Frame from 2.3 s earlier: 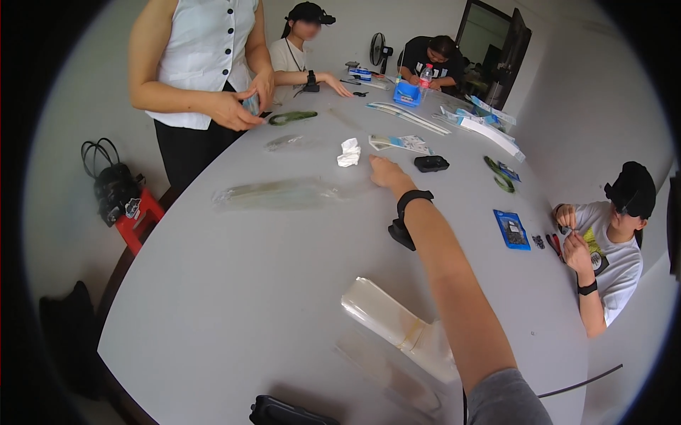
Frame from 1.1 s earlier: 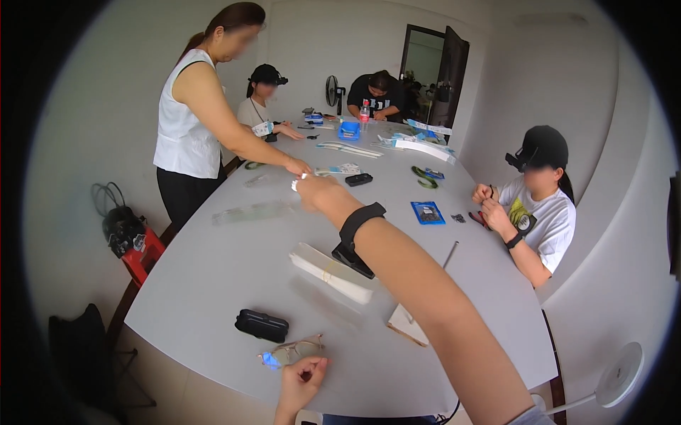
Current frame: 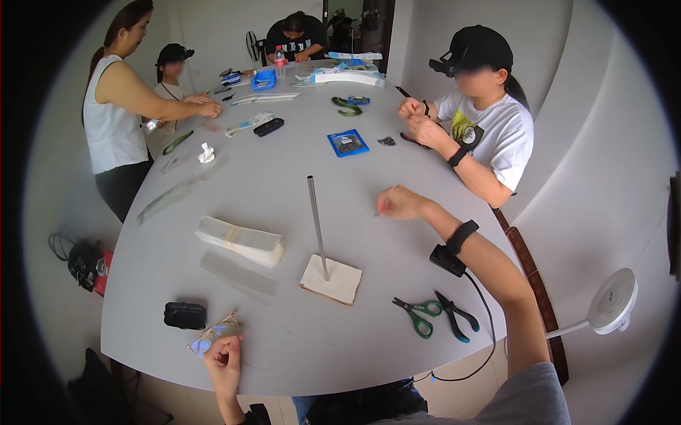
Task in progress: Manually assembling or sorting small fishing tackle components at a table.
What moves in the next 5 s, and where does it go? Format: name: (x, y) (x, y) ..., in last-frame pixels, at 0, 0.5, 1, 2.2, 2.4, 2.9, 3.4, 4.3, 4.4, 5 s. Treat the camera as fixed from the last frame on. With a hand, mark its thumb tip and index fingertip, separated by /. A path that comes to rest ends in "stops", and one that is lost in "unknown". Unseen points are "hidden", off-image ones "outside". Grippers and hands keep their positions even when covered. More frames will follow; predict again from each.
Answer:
small metal fishing hook: (377, 215) (376, 218) (377, 233) (384, 287) (384, 287) (383, 287) (388, 286) (398, 285) stops
thin clear fishing line: (251, 364) (253, 366) (255, 368) hidden hidden hidden hidden (358, 346) (355, 356) (370, 361)
left hand: (236, 337)/(241, 341) (235, 339)/(241, 342) (235, 338)/(242, 343) (334, 327)/(339, 329) (353, 295)/(357, 301) (371, 271)/(376, 279) (370, 275)/(375, 278) (348, 357)/(351, 346) (327, 364)/(336, 340) (307, 373)/(340, 335)
right hand: (385, 215)/(381, 212) (380, 217)/(379, 212) (384, 222)/(382, 225) (398, 283)/(391, 272) (400, 280)/(397, 271) (390, 290)/(392, 285) (410, 281)/(405, 277) (383, 355)/(380, 356) (399, 361)/(397, 361) (424, 361)/(415, 366)

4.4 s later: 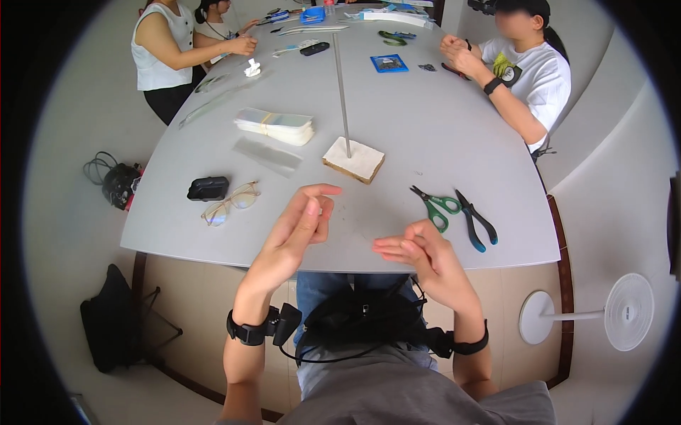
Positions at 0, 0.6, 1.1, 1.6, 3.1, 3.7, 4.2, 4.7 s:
small metal fishing hook: hidden hidden (404, 219) (397, 219) hidden hidden hidden (423, 249)
thin clear fishing line: (360, 218) (368, 197) (380, 202) (354, 211) hidden (366, 199) (361, 216) (375, 203)
left hand: (326, 205)/(343, 194) (298, 184)/(344, 172) (336, 193)/(349, 185) (338, 217)/(342, 200) (356, 256)/(357, 241) (344, 260)/(356, 250) (339, 262)/(334, 219) (280, 208)/(333, 190)
right hand: (406, 242)/(404, 242) (428, 216)/(418, 225) (410, 205)/(400, 219) (399, 212)/(391, 218) (368, 254)/(353, 247) (367, 258)/(355, 260) (413, 246)/(416, 240) (431, 252)/(434, 244)

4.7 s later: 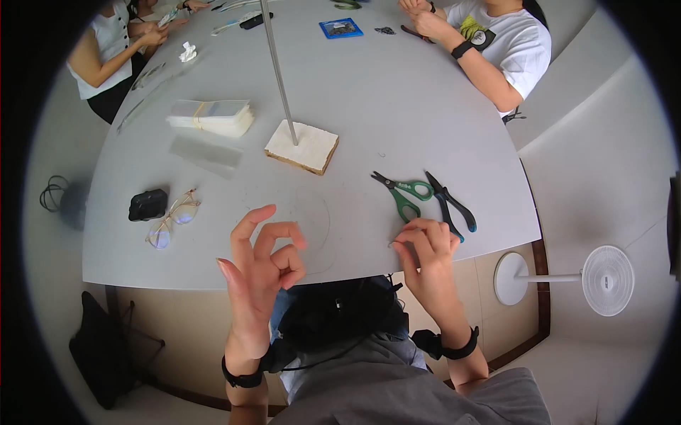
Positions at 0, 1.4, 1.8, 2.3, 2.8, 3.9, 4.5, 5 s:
thin clear fishing line: (328, 218) (322, 222) (328, 226) (336, 229) (335, 229) (325, 225) (329, 225) (334, 224)
left hand: (209, 252)/(275, 203) (334, 285)/(333, 275) (336, 280)/(338, 274) (335, 273)/(334, 269) (342, 274)/(342, 268) (347, 277)/(351, 251) (345, 276)/(350, 261) (335, 272)/(341, 268)
right hand: (401, 247)/(403, 240) (351, 276)/(358, 270) (369, 270)/(375, 259) (417, 254)/(419, 247) (387, 259)/(390, 243) (354, 267)/(357, 257) (372, 264)/(373, 251) (417, 250)/(418, 243)

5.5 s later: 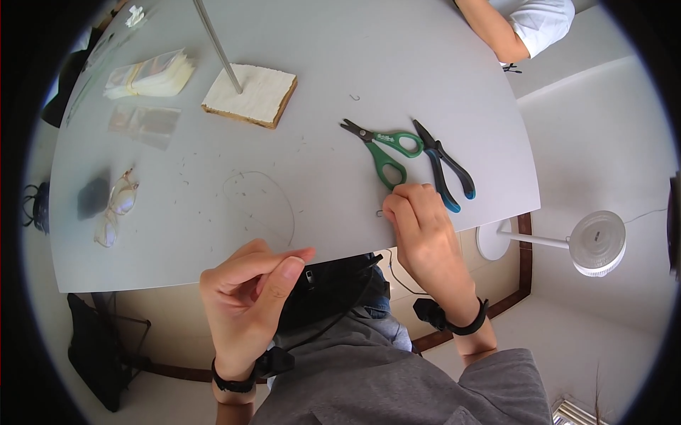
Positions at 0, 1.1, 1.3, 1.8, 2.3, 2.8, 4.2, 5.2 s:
small metal fishing hook: (380, 214) (348, 268) (345, 267) (342, 262) (348, 260) (336, 265) (335, 262) (333, 261)
left hand: (300, 265)/(304, 255) (332, 267)/(338, 257) (332, 267)/(339, 259) (332, 269)/(339, 264) (328, 267)/(335, 262) (326, 270)/(336, 265) (303, 265)/(325, 248) (323, 273)/(336, 267)
right hand: (398, 224)/(393, 204) (365, 266)/(365, 250) (362, 268)/(362, 251) (356, 264)/(359, 251) (360, 257)/(360, 244) (344, 264)/(348, 257) (343, 251)/(352, 245) (338, 260)/(343, 247)

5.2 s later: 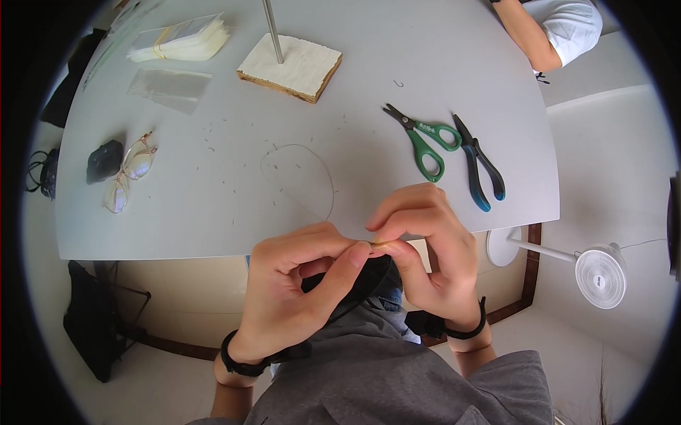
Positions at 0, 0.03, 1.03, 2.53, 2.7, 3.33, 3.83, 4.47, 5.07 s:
small metal fishing hook: (373, 245) (375, 245) (370, 241) (364, 245) (364, 244) (364, 238) (369, 239) (360, 240) (355, 243)
left hand: (357, 258)/(371, 253) (357, 258)/(371, 254) (359, 254)/(372, 245) (355, 255)/(362, 249) (356, 253)/(365, 243) (352, 254)/(364, 240) (353, 249)/(363, 237) (344, 251)/(354, 239) (343, 254)/(351, 239)
right hand: (375, 246)/(385, 232) (375, 248)/(385, 232) (382, 235)/(384, 228) (367, 245)/(372, 234) (371, 239)/(376, 230) (370, 232)/(376, 228) (369, 241)/(380, 212) (371, 240)/(378, 234) (370, 241)/(374, 236)

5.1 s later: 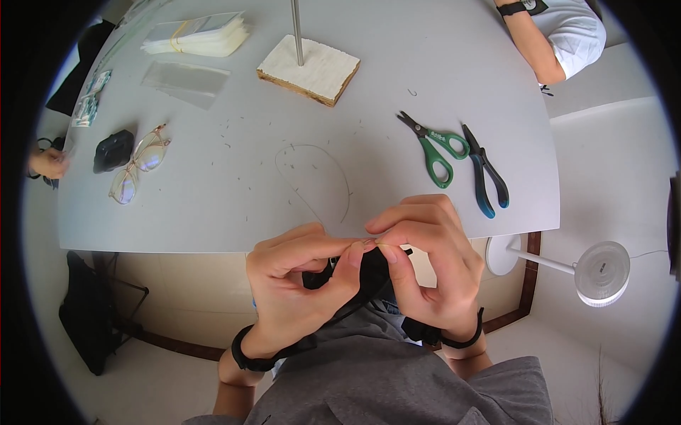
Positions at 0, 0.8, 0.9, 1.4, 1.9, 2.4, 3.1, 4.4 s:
small metal fishing hook: (369, 242) (368, 243) (371, 243) (372, 244) (347, 238) (280, 254) (239, 246) (308, 285)
thin clear fishing line: (343, 171) (342, 171) (344, 170) (343, 171) (341, 170) (341, 180) (317, 222) (330, 292)
left hand: (356, 253)/(365, 239) (356, 254)/(365, 240) (359, 256)/(366, 242) (358, 258)/(367, 244) (339, 246)/(345, 243) (268, 255)/(272, 278) (233, 251)/(249, 246) (288, 293)/(287, 286)

